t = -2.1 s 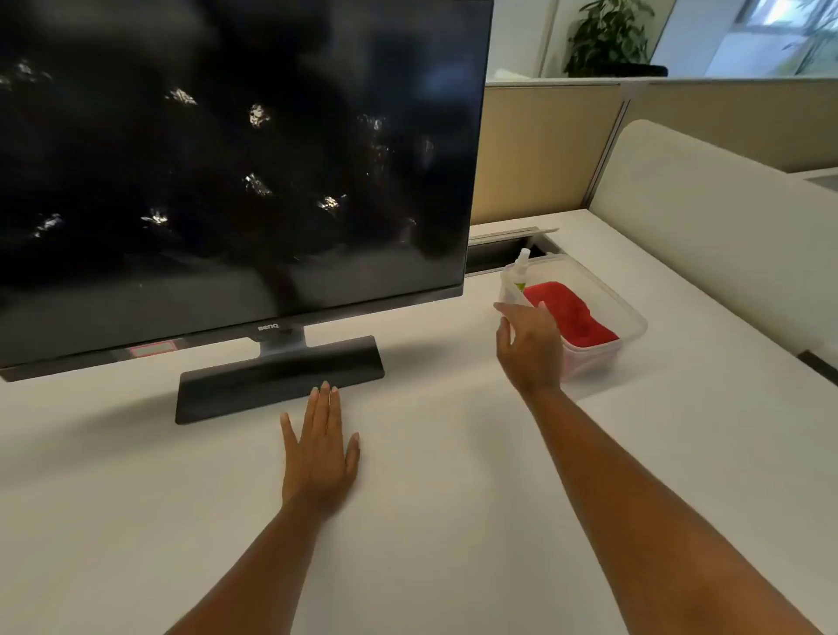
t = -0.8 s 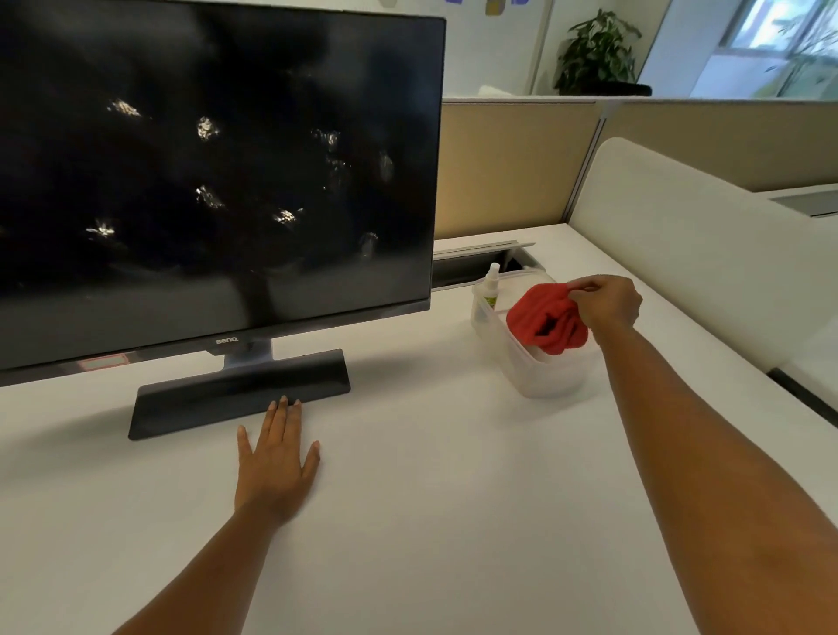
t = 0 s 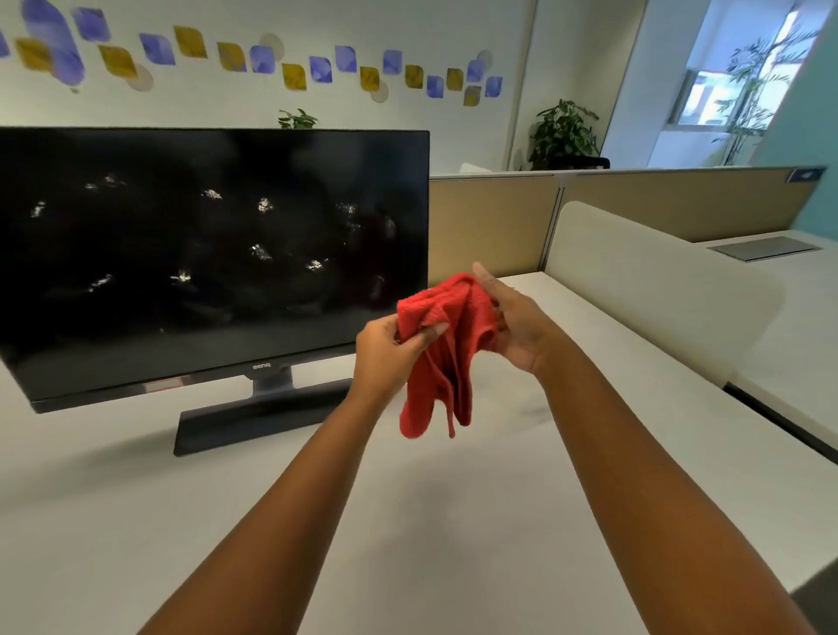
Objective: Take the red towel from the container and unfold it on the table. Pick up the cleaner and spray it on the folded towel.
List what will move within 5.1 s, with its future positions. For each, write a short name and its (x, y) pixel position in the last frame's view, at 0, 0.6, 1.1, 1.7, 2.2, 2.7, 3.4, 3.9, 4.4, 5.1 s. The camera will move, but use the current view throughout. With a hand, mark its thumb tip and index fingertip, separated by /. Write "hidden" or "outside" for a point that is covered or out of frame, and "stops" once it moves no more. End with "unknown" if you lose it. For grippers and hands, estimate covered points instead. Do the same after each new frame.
red towel: (443, 347) (358, 407) (339, 387) (373, 488) (365, 474) (359, 468) (370, 479) stops
small white spray bottle with green label: (476, 321) (476, 321) (476, 321) (476, 321) (476, 321) (476, 321) (476, 321) (482, 323) (439, 332) (368, 378)
left hand: (441, 321)/(437, 325) (318, 331)/(338, 359) (279, 354)/(287, 348) (325, 471)/(325, 467) (358, 486)/(338, 438) (363, 473)/(321, 425) (359, 445)/(323, 410) (357, 445)/(324, 411) (371, 404)/(350, 376) (355, 414)/(351, 387)
right hand: (456, 278)/(447, 301) (368, 355)/(359, 351) (402, 343)/(384, 333) (409, 470)/(400, 459) (367, 470)/(386, 426) (363, 452)/(398, 408) (467, 312)/(487, 296) (488, 299)/(491, 293) (446, 296)/(446, 283) (358, 361)/(363, 336)

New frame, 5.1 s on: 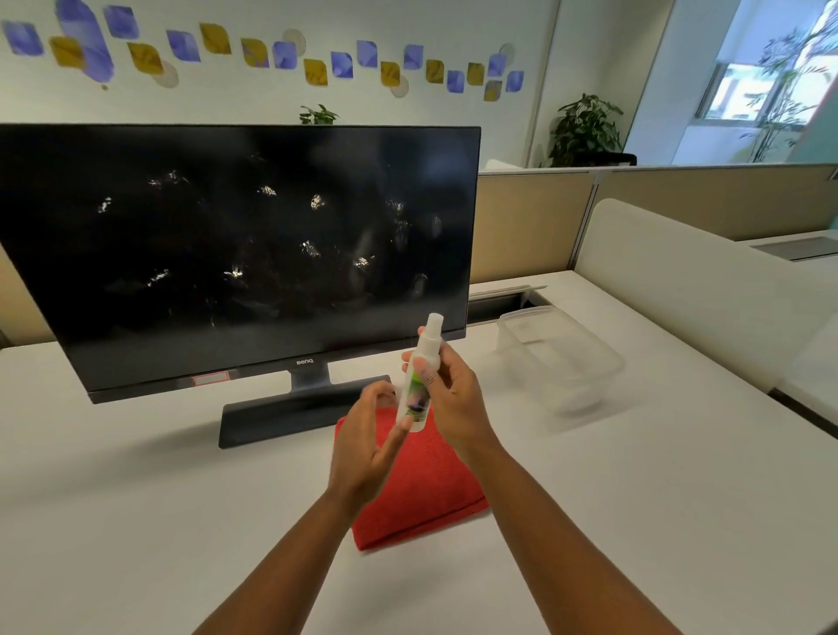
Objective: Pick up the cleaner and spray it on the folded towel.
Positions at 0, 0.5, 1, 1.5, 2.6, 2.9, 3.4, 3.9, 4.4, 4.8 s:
small white spray bottle with green label: (420, 376) (429, 395) (417, 415) (424, 423) (442, 426) (418, 453) (456, 462) (474, 455) (468, 444) (434, 440)
left hand: (417, 413)/(405, 385) (360, 478)/(347, 438) stops
right hand: (415, 360)/(417, 335) (428, 358)/(417, 330) (399, 383)/(394, 364) (409, 415)/(409, 380) (452, 426)/(430, 398) (429, 450)/(403, 422) (463, 466)/(438, 434) (470, 455)/(454, 421) (463, 435)/(452, 402) (437, 438)/(418, 406)

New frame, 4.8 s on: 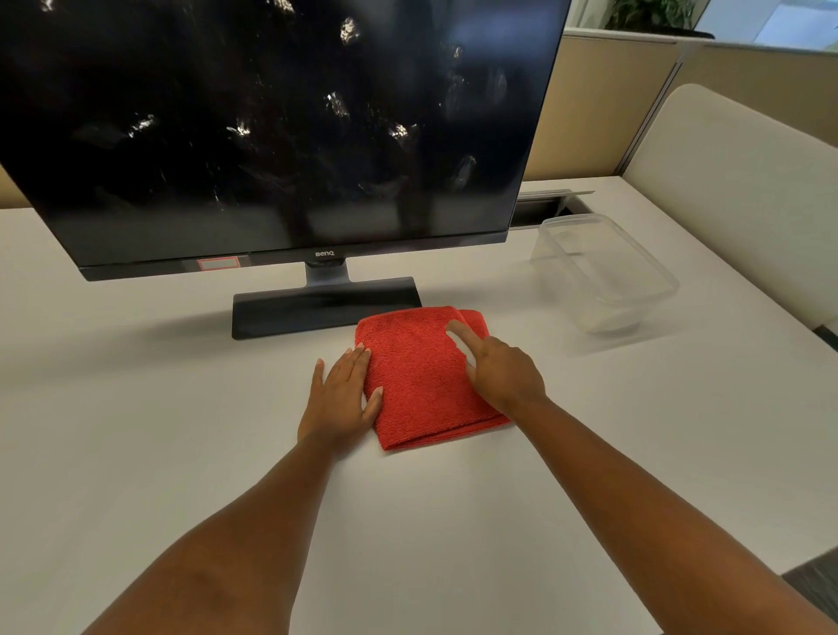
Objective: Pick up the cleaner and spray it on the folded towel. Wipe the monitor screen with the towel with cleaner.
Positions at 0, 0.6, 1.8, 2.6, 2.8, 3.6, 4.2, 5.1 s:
red towel: (428, 377) (428, 377) (428, 377) (428, 377) (433, 377) (410, 362) (146, 116) (58, 14)
small white spray bottle with green label: (465, 351) (466, 330) (525, 266) (514, 269) stops
left hand: (380, 383)/(366, 343) (379, 383)/(366, 343) (385, 378)/(366, 338) (385, 381)/(365, 337) (387, 381)/(371, 337) (303, 399)/(288, 366) outside outside
right hand: (469, 349)/(450, 314) (469, 325)/(454, 294) (510, 268)/(558, 230) (498, 306)/(546, 283) (459, 329)/(490, 310) (406, 310)/(411, 314) (192, 37)/(191, 39) (1, 50)/outside

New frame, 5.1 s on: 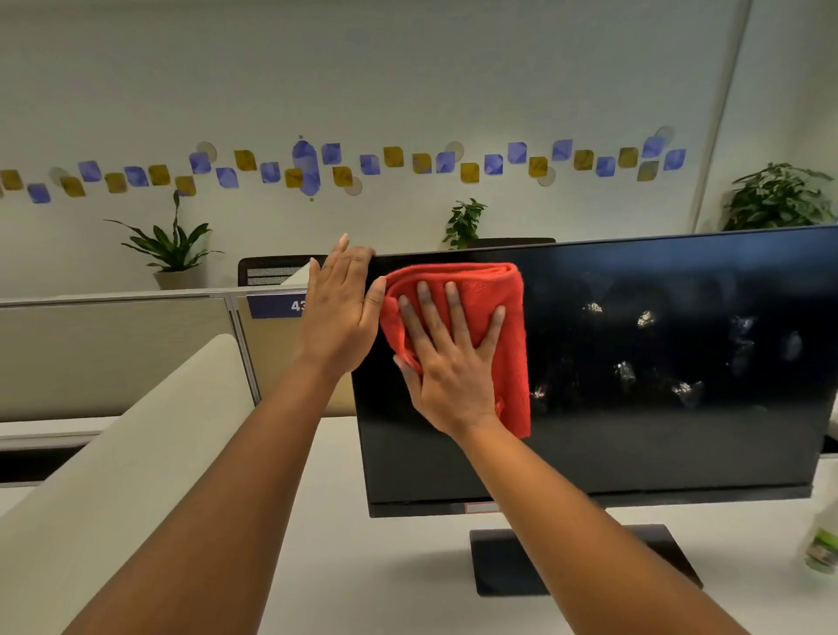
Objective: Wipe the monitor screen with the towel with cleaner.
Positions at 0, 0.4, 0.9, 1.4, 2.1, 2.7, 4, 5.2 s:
red towel: (461, 340) (493, 385) (433, 365) (468, 362) (430, 475) (562, 488) (656, 312) (579, 388)
left hand: (378, 277)/(371, 249) (376, 275)/(373, 246) (367, 266)/(373, 251) (376, 257)/(375, 240) (390, 275)/(378, 247) (450, 271)/(428, 233) (495, 249)/(489, 239) (507, 260)/(486, 237)
right hand: (398, 355)/(408, 301) (446, 381)/(451, 330) (370, 391)/(364, 336) (413, 378)/(406, 323) (407, 520)/(367, 491) (537, 531)/(492, 499) (545, 313)/(575, 260) (514, 411)/(517, 355)

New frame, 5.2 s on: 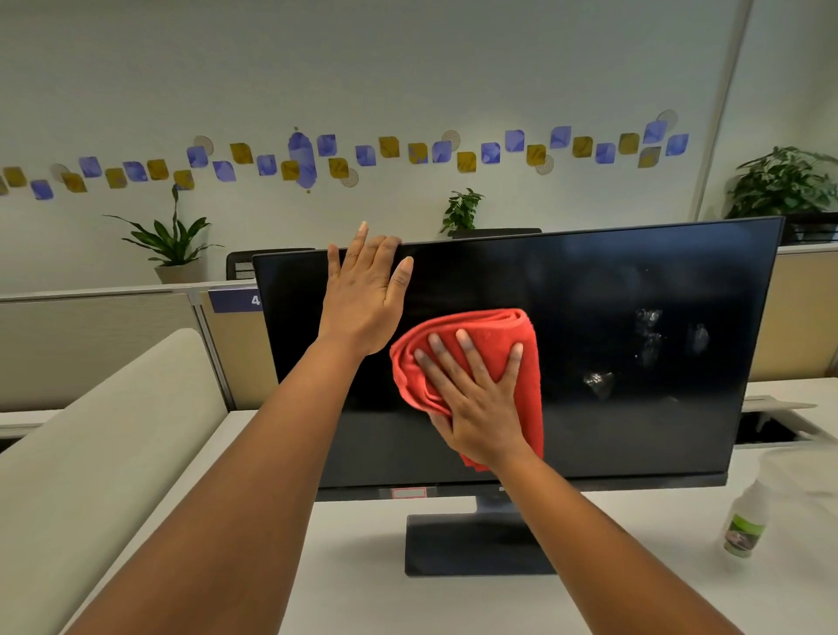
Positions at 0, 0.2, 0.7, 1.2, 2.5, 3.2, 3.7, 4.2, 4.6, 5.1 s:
red towel: (474, 380) (523, 386) (511, 308) (553, 324) (593, 349) (651, 323) (598, 423) (700, 347) (680, 437) (737, 306)
left hand: (405, 256)/(396, 233) (404, 256)/(396, 231) (408, 256)/(396, 232) (431, 266)/(407, 222) (516, 274)/(501, 223) (527, 275)/(508, 223) (534, 269)/(508, 223) (523, 266)/(506, 224) (554, 265)/(525, 221) (609, 269)/(586, 214)
right hand: (433, 401)/(428, 348) (481, 395)/(480, 341) (447, 308)/(468, 249) (493, 322)/(512, 263) (531, 355)/(552, 298) (580, 303)/(629, 256) (545, 437)/(549, 388) (662, 322)/(717, 296) (665, 396)/(710, 388) (698, 267)/(750, 233)

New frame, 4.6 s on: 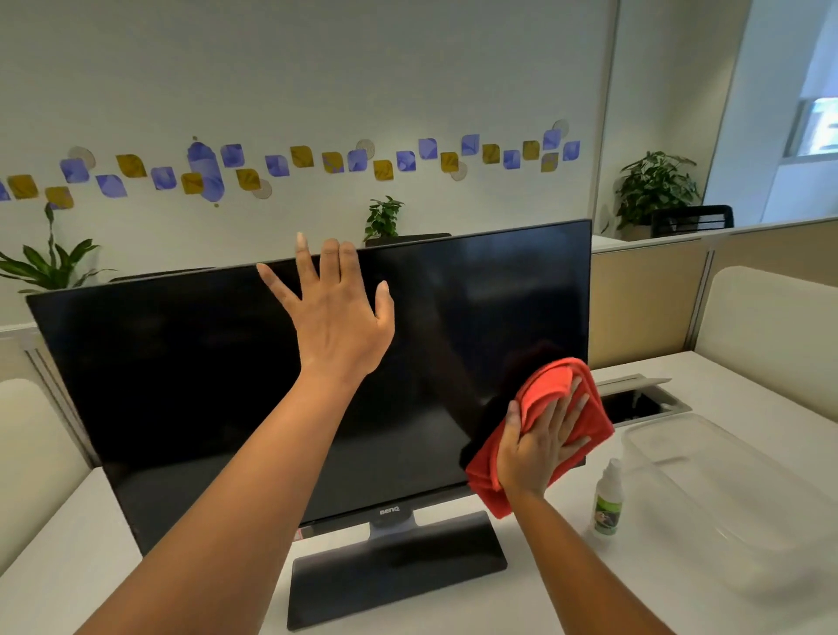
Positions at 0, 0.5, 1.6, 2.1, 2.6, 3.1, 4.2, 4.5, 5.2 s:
red towel: (540, 432) (567, 303) (454, 419) (540, 449) (521, 358) (494, 346) (338, 325) (477, 304) (427, 337)
left hand: (390, 278)/(358, 234) (444, 278)/(419, 224) (443, 278)/(420, 227) (442, 281)/(419, 225) (439, 282)/(418, 224) (195, 302)/(170, 251) (203, 300)/(178, 253) stops
right hand: (521, 394)/(564, 381) (529, 269)/(572, 234) (385, 438)/(407, 385) (506, 424)/(549, 395) (476, 327)/(528, 300) (440, 316)/(496, 282) (290, 327)/(298, 265) (424, 283)/(460, 232) (355, 326)/(402, 279)

